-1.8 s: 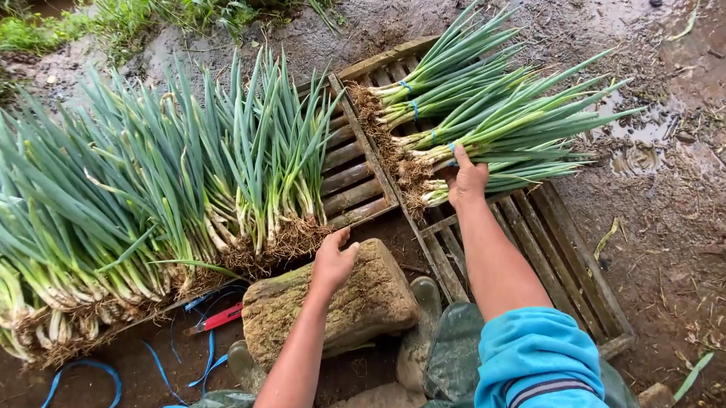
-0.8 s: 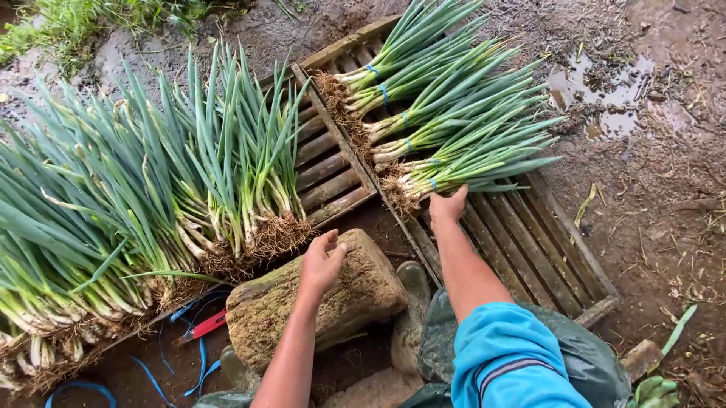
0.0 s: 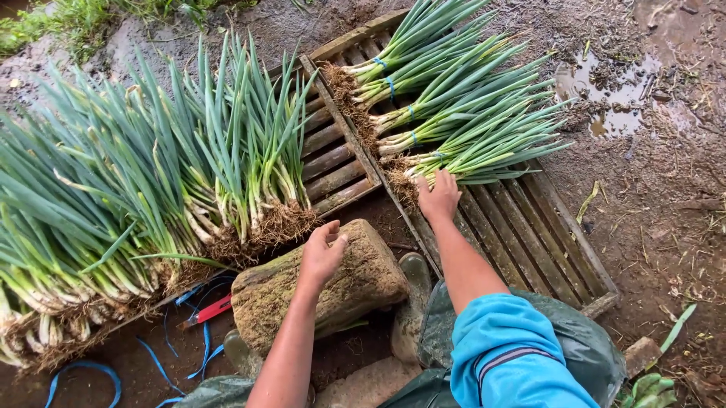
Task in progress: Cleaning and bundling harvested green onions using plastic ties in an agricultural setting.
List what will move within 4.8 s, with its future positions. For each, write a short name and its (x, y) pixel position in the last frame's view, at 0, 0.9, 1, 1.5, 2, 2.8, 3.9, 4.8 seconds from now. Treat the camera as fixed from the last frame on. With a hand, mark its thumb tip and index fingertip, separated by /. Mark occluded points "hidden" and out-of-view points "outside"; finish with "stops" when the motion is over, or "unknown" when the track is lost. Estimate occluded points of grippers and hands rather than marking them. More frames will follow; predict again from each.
tied bundle of green onions: (472, 161) (459, 174) stops
untied bunch of green onions: hidden hidden hidden hidden (161, 220) (74, 243) (179, 193) (182, 198)
left hand: (346, 242)/(339, 227) (133, 396)/(134, 372) (130, 400)/(134, 373) (72, 385)/(79, 381) (102, 351)/(99, 363) (13, 322)/(44, 319) (111, 296)/(122, 286) (164, 292)/(165, 271)
right hand: (419, 174)/(435, 169) (306, 240)/(308, 234) (283, 257)/(261, 241) (216, 278)/(216, 270) (196, 263)/(199, 245) (44, 230)/(63, 231) (161, 289)/(159, 262) (184, 322)/(168, 296)

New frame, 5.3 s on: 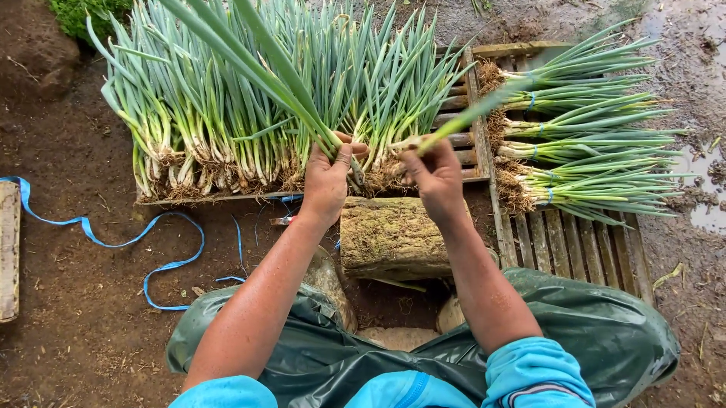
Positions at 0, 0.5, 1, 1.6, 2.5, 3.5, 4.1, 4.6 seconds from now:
untied bunch of green onions: (301, 108) (300, 105) (299, 101) (353, 109) (364, 111) (298, 96) (302, 111) (316, 108)
left hand: (343, 143)/(346, 140) (342, 137)/(349, 135) (349, 140)/(354, 138) (381, 161)/(388, 151) (394, 168)/(408, 169) (334, 115)/(358, 130) (337, 131)/(375, 143) (361, 149)/(371, 143)
right hand: (408, 153)/(411, 145) (415, 159)/(419, 153) (412, 159)/(406, 161) (387, 184)/(393, 153) (389, 186)/(400, 157) (379, 198)/(387, 165) (361, 202)/(371, 179) (360, 195)/(373, 167)

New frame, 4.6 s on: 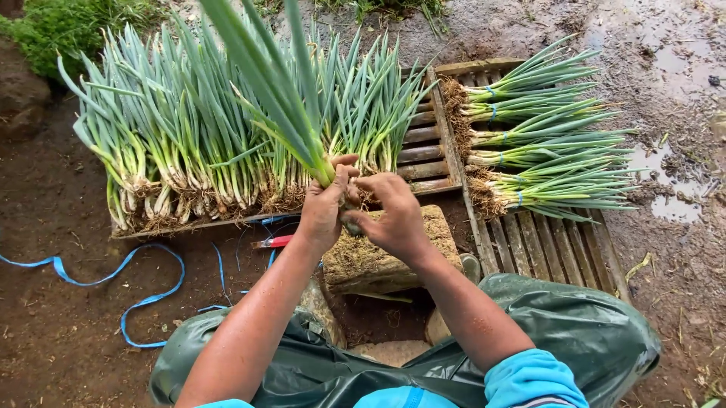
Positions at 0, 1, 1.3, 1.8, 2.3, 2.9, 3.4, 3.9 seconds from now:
short wooden log: (389, 250) (389, 250) (389, 250) (389, 250) (389, 250) (377, 247) (370, 245) (365, 247)
untied bunch of green onions: (293, 127) (376, 137) (375, 147) (390, 154) (403, 167) (329, 175) (313, 173) (325, 153)
left hand: (342, 164)/(352, 158) (376, 162)/(396, 181) (372, 178)/(394, 200) (391, 195)/(386, 218) (400, 199)/(403, 227) (327, 225)/(319, 226) (322, 224)/(314, 229) (355, 185)/(354, 197)
right hand: (346, 210)/(356, 181) (380, 189)/(380, 190) (422, 167)/(425, 163) (391, 186)/(391, 184) (449, 163)/(442, 163) (424, 227)/(439, 234) (410, 229)/(428, 234) (390, 205)/(391, 193)

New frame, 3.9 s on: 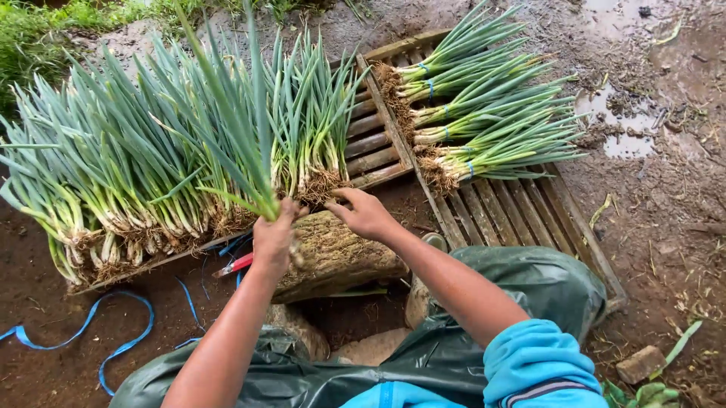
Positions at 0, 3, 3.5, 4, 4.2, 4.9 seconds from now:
untied bunch of green onions: (250, 170) (334, 79) (377, 113) (329, 123) (318, 117) (235, 170)
right hand: (329, 208)/(333, 194) (316, 133)/(319, 131) (360, 159)/(367, 158) (334, 182)/(346, 172) (329, 186)/(335, 186) (323, 216)/(333, 200)

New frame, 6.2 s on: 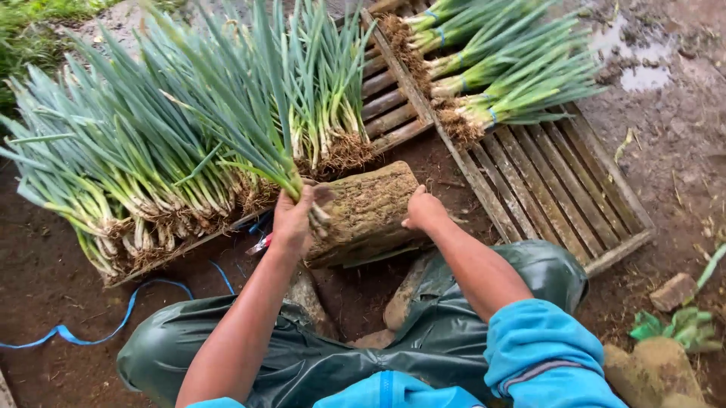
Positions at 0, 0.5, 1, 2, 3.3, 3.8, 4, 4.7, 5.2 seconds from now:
untied bunch of green onions: (267, 153) (228, 141) (165, 128) (189, 129) (274, 137) (258, 143) (249, 145) (239, 142) (249, 137)
left hand: (307, 186)/(307, 182) (274, 164)/(279, 155) (222, 150)/(227, 144) (238, 146)/(243, 144) (304, 166)/(316, 164) (292, 162)/(301, 158) (291, 158)/(288, 160) (286, 154)/(289, 166) (290, 158)/(295, 169)
right hand: (406, 227)/(426, 189) (300, 207)/(293, 187) (329, 154)/(330, 150) (330, 129)/(334, 133) (324, 193)/(327, 165) (323, 212)/(325, 191) (321, 209)/(316, 192) (317, 215)/(316, 194) (329, 217)/(323, 196)

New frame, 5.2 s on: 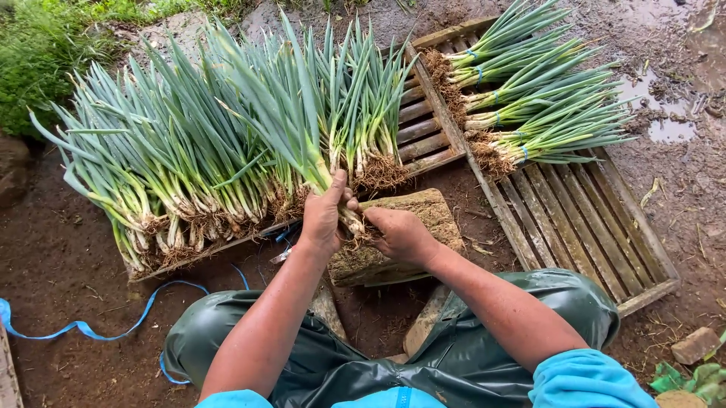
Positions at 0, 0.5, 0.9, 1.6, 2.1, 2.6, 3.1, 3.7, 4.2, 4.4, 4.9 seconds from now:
untied bunch of green onions: (298, 147) (235, 141) (184, 148) (207, 143) (323, 153) (364, 173) (377, 173) (379, 172) (377, 171) (385, 172) (387, 174)
left hand: (337, 171)/(339, 182) (283, 152)/(283, 165) (242, 156)/(246, 169) (263, 155)/(265, 162) (356, 183)/(358, 187) (387, 207)/(377, 195) (389, 209)/(390, 202) (392, 215)/(387, 202) (399, 223)/(387, 205) (401, 226)/(388, 208) (403, 230)/(390, 211)
right hand: (366, 233)/(362, 212) (371, 197)/(374, 192) (337, 168)/(344, 164) (332, 174)/(333, 167) (388, 206)/(388, 197) (392, 218)/(400, 213) (396, 202)/(402, 190) (394, 205)/(404, 180) (397, 203)/(408, 179) (406, 197)/(412, 185) (407, 200)/(405, 195)

